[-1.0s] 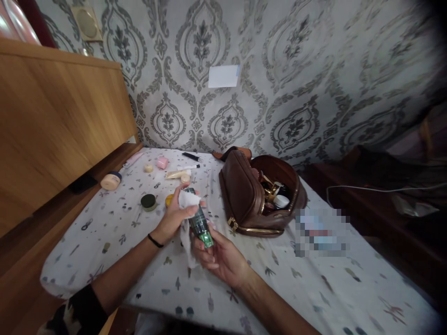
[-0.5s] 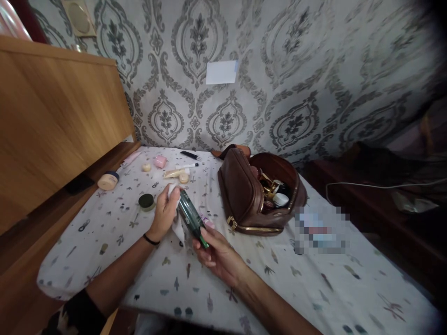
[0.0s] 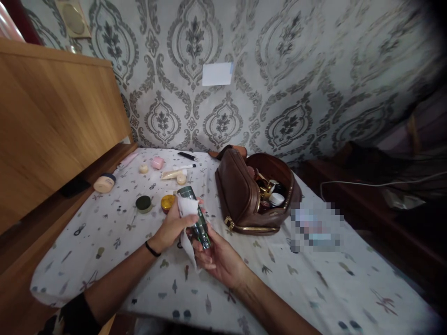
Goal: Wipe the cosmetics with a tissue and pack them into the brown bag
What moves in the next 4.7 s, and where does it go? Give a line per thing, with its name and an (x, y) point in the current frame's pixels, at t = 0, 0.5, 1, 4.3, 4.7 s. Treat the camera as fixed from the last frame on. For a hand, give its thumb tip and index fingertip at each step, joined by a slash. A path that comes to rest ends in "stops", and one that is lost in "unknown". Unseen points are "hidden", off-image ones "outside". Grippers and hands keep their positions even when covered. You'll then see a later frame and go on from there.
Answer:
white tissue: (186, 216) (177, 229) (192, 244) (172, 197) (174, 202)
tall green bottle: (195, 218) (191, 214) (216, 233) (252, 171) (252, 171)
left hand: (201, 217)/(197, 201) (167, 185)/(185, 198) (205, 202)/(202, 211) (180, 176)/(176, 177) (176, 204)/(177, 193)
right hand: (206, 222)/(195, 236) (212, 219)/(209, 230) (229, 256)/(220, 228) unknown

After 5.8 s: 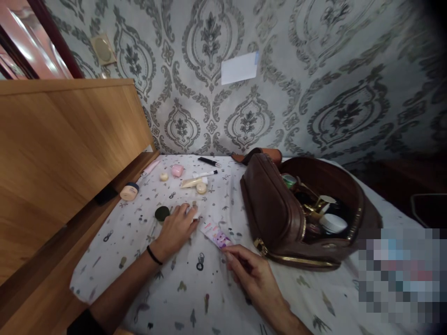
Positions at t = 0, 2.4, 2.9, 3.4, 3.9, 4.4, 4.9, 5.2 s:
white tissue: (190, 212) hidden (167, 214) (219, 246) (235, 257) (254, 286) (239, 274) (229, 248)
round jar with dark green lid: (162, 214) (162, 214) (165, 216) (217, 251) (244, 257) (256, 275) (241, 262) (236, 265)

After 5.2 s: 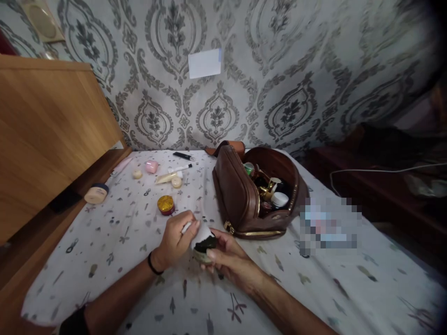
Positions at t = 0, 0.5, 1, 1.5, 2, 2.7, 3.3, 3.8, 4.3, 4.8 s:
white tissue: (199, 234) (205, 253) (206, 254) (204, 247) (199, 240) (207, 250) (198, 239) (204, 255) (204, 254) (199, 245)
round jar with dark green lid: (205, 248) (208, 235) (197, 241) (195, 238) (206, 240) (203, 232) (207, 237) (206, 234) (204, 233) (208, 240)
left hand: (198, 220)/(194, 235) (209, 261)/(216, 222) (212, 260)/(210, 228) (202, 237)/(209, 230) (195, 225)/(205, 228) (215, 247)/(208, 218) (195, 220)/(197, 230) (206, 247)/(215, 225) (209, 245)/(211, 229) (204, 233)/(213, 233)
right hand: (207, 254)/(197, 240) (217, 239)/(205, 226) (219, 248)/(202, 237) (219, 242)/(213, 234) (215, 239)/(206, 228) (215, 233)/(210, 224) (211, 238)/(209, 229) (217, 233)/(209, 215) (213, 239)/(205, 223) (215, 236)/(205, 220)

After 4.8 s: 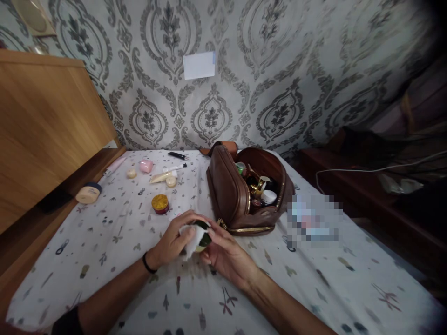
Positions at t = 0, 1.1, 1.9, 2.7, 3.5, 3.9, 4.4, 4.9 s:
white tissue: (192, 240) (198, 254) (188, 236) (191, 245) (218, 230) (235, 221) (235, 211) (239, 208)
round jar with dark green lid: (202, 236) (201, 233) (200, 238) (202, 236) (207, 244) (286, 212) (264, 173) (252, 178)
left hand: (197, 228)/(206, 229) (204, 242)/(210, 228) (190, 216)/(188, 230) (213, 255)/(198, 232) (202, 242)/(202, 241) (228, 213)/(248, 208) (226, 204)/(250, 192) (227, 205)/(255, 189)
right hand: (208, 231)/(198, 216) (207, 231)/(198, 217) (207, 227)/(203, 229) (196, 243)/(200, 226) (210, 249)/(207, 236) (296, 210)/(281, 200) (266, 177)/(259, 166) (256, 188)/(251, 176)

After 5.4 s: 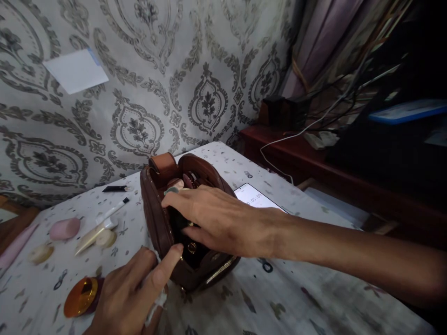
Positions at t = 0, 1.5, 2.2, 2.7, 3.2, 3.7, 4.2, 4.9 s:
white tissue: (158, 301) (104, 288) (101, 234) outside outside outside outside outside
small cream-yellow jar: (106, 238) (106, 238) (106, 236) (118, 304) (117, 327) (111, 330) (126, 315) (125, 328)
left hand: (151, 284)/(178, 246) (98, 294)/(116, 260) (102, 246)/(107, 232) (116, 322)/(117, 295) (91, 332)/outside (88, 313)/(110, 304) outside/(123, 299) (111, 332)/(120, 294)
right hand: (191, 221)/(171, 219) outside outside (109, 334)/(108, 331) outside outside/(102, 334) outside/(104, 324) outside

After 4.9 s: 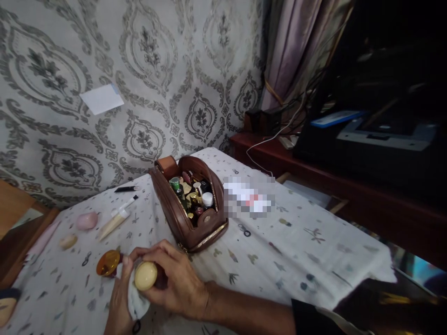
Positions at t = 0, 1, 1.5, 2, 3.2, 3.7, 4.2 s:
white tissue: (135, 298) (132, 304) (136, 299) (140, 295) (175, 236) (175, 239) (161, 249)
small cream-yellow jar: (146, 275) (142, 282) (136, 271) (152, 260) (178, 198) (179, 201) (180, 201)
left hand: (138, 273)/(140, 256) (133, 254)/(146, 247) unknown
right hand: (140, 290)/(136, 265) (132, 304)/(129, 279) (128, 294)/(132, 257) (153, 275)/(147, 241) (181, 203)/(178, 192) (182, 203)/(181, 202) (198, 187)/(194, 194)

